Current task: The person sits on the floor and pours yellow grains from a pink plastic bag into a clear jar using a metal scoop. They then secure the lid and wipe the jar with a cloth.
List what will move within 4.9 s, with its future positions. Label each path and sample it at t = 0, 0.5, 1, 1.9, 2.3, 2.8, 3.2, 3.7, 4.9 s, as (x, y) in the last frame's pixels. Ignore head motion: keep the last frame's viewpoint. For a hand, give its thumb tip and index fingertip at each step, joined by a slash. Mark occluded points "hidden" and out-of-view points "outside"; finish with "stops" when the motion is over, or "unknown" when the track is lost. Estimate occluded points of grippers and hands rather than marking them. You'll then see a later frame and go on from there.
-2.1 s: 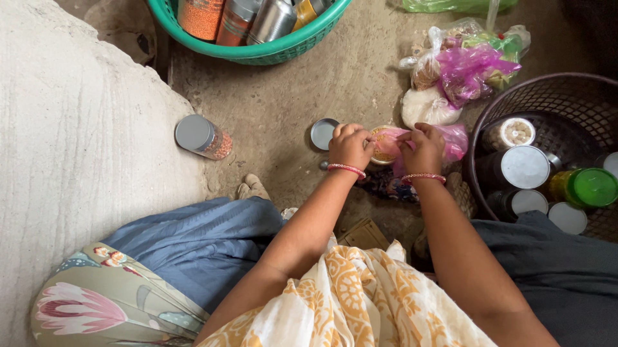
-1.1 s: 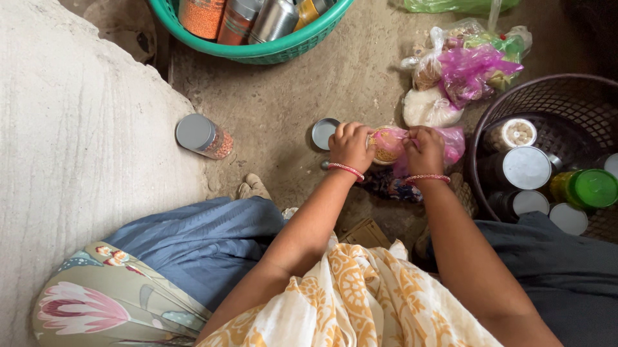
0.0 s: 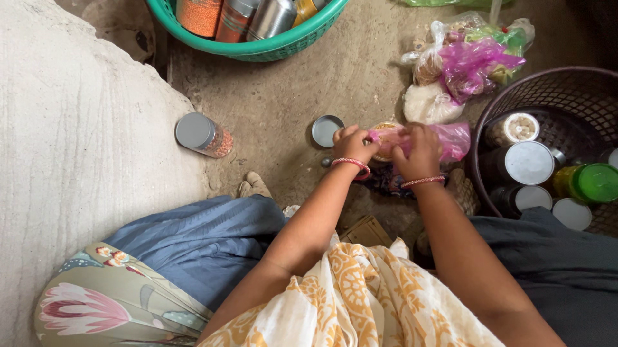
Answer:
pink plastic bag: (435, 142) (434, 141) (409, 150) (397, 157) (393, 158) (387, 172) (386, 170) (389, 167) (392, 165)
right hand: (398, 148)/(404, 135) (402, 143)/(404, 131) (402, 140)/(405, 133) (412, 137)/(414, 134) (406, 146)/(411, 135) (385, 152)/(385, 147) (386, 148)/(391, 146) (399, 149)/(398, 143) (402, 147)/(401, 140)

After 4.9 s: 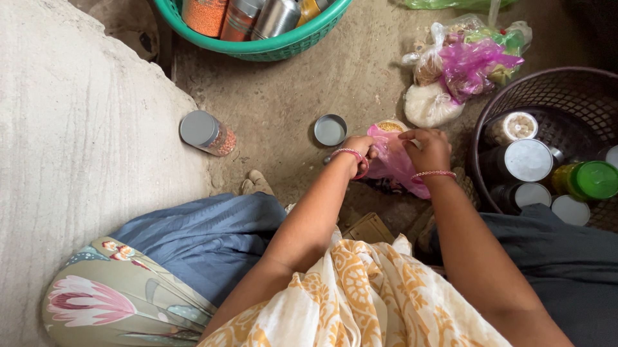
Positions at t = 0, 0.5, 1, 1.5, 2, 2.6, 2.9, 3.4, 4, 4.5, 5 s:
pink plastic bag: (394, 162) (395, 159) (396, 162) (332, 140) (294, 115) (266, 114) (265, 122) stops
clear jar of yellow grains: (389, 130) (389, 130) (389, 130) (389, 130) (389, 130) (389, 130) (389, 130) (379, 128) (371, 117) (369, 121) (370, 126)
left hand: (374, 141)/(374, 147) (389, 140)/(390, 143) (388, 142)/(384, 147) (314, 117)/(314, 124) (271, 106)/(275, 109) (265, 123)/(241, 111) (370, 152)/(366, 113) (384, 168)/(374, 128) (370, 175)/(365, 131) stops
right hand: (405, 144)/(403, 138) (400, 144)/(398, 134) (400, 146)/(399, 142) (415, 126)/(410, 121) (380, 157)/(386, 139) (380, 161)/(388, 139) (386, 155)/(387, 136) (442, 132)/(442, 126) (433, 148)/(436, 144) (430, 130)/(430, 129) (434, 144)/(436, 140)

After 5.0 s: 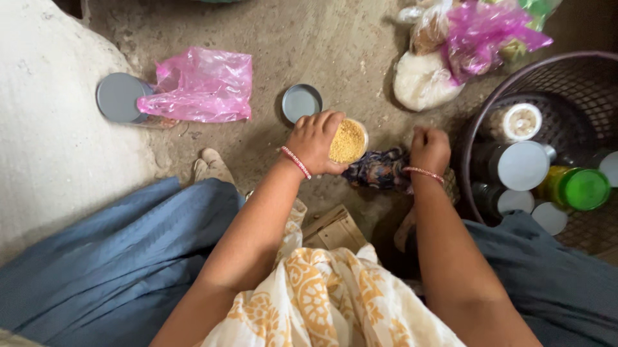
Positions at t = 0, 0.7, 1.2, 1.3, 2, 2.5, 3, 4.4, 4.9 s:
clear jar of yellow grains: (346, 142) (344, 143) (346, 145) (348, 144) (350, 144) (348, 143) (351, 143) (351, 141) (366, 121)
left hand: (343, 166)/(341, 113) (342, 169)/(339, 115) (348, 169)/(346, 115) (349, 167)/(344, 115) (346, 170)/(342, 116) (347, 168)/(341, 115) (350, 169)/(344, 115) (348, 171)/(342, 116) (368, 151)/(357, 99)
right hand: (419, 131)/(421, 126) (406, 137)/(409, 133) (367, 138)/(368, 132) (398, 122)/(398, 118) (396, 128)/(400, 126) (404, 120)/(405, 106) (404, 132)/(404, 116) (383, 130)/(387, 129) (390, 100)/(388, 96)

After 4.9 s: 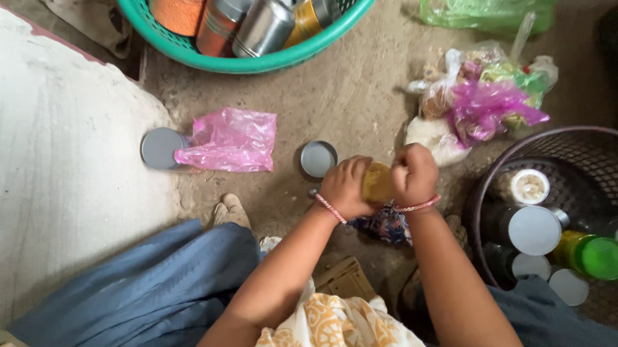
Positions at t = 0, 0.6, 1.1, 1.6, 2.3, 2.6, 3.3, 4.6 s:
clear jar of yellow grains: (377, 183) (367, 173) stops
small metal scoop: (313, 193) (313, 193) (313, 193) (313, 193) (313, 193) (313, 193) (313, 193) (299, 131)
left hand: (378, 208)/(368, 159) (338, 149)/(331, 141) (338, 142)/(339, 143) (339, 134)/(341, 133) (367, 176)/(359, 177) (355, 145)/(349, 144) (316, 195)/(314, 184) (282, 147)/(283, 148)
right hand: (399, 164)/(398, 160) (389, 155)/(393, 151) (387, 151)/(392, 154) (383, 142)/(384, 138) (361, 80)/(366, 79) (371, 77)/(375, 75) (384, 176)/(387, 157) (380, 112)/(383, 113)

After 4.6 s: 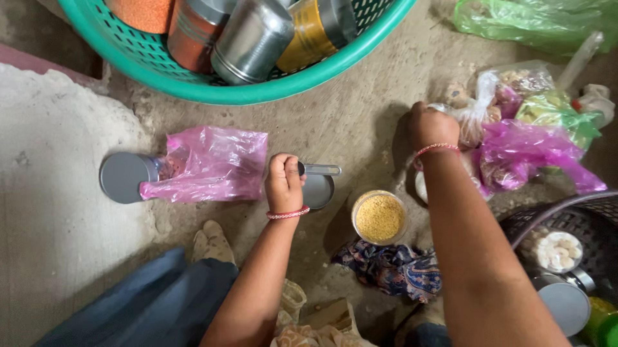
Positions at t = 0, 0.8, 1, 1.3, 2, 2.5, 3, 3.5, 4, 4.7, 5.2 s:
clear jar of yellow grains: (378, 218) (378, 218) (378, 218) (409, 219) (416, 203) (412, 222) (412, 222) (412, 188) (408, 195) (417, 207) (419, 210)
gray jar lid: (316, 190) (316, 190) (316, 190) (316, 190) (316, 190) (316, 190) (378, 188) (426, 241) (400, 224) (415, 237) (416, 245)
small metal scoop: (317, 170) (366, 163) (413, 195) (438, 211) hidden hidden hidden hidden hidden hidden hidden
left hand: (293, 158)/(295, 158) (342, 154)/(342, 154) (387, 169)/(383, 163) (400, 200)/(393, 171) (402, 195)/(408, 168) (383, 207)/(370, 171) (372, 164)/(371, 155) (401, 203)/(389, 147) (422, 225)/(405, 158) (417, 229)/(416, 178) (426, 228)/(421, 178)
right hand: (416, 115)/(419, 116) (438, 210)/(437, 201) (439, 222)/(445, 195) (453, 230)/(458, 223) (418, 207)/(419, 204) (425, 209)/(426, 207) (423, 243)/(459, 212) (422, 237)/(447, 178) (397, 224)/(433, 177) (396, 228)/(443, 179) (403, 255)/(439, 190)

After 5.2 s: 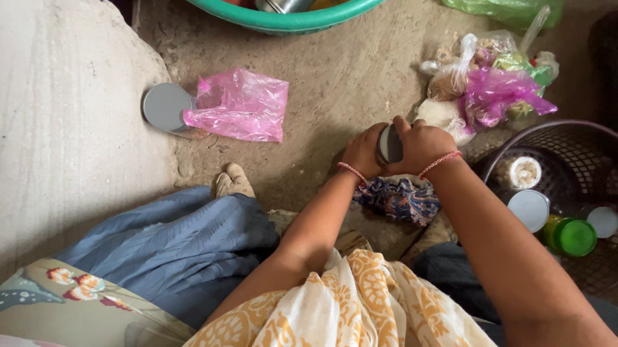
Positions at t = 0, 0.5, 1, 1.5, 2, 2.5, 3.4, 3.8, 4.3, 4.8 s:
clear jar of yellow grains: (387, 149) (392, 150) (389, 151) (394, 152) (390, 150) (382, 139) (449, 165) (481, 182) (521, 204) (490, 189)
gray jar lid: (394, 144) (398, 143) (397, 146) (402, 145) (399, 143) (390, 127) (473, 97) (526, 113) (596, 132) (548, 110)
dark blue patterned cloth: (399, 199) (399, 199) (399, 199) (399, 199) (399, 199) (399, 199) (543, 106) (608, 120) outside outside
left hand: (394, 167)/(385, 126) (395, 172)/(385, 125) (396, 172)/(388, 126) (399, 174)/(390, 125) (391, 155)/(385, 128) (394, 154)/(371, 119) (453, 134)/(424, 73) (488, 135)/(463, 78) (509, 149)/(498, 100) (506, 139)/(490, 107)
right hand: (382, 175)/(401, 121) (384, 158)/(408, 117) (383, 164)/(409, 114) (390, 145)/(425, 136) (378, 163)/(392, 118) (417, 128)/(438, 105) (518, 122)/(514, 62) (533, 145)/(517, 109) outside/(568, 77) (536, 173)/outside

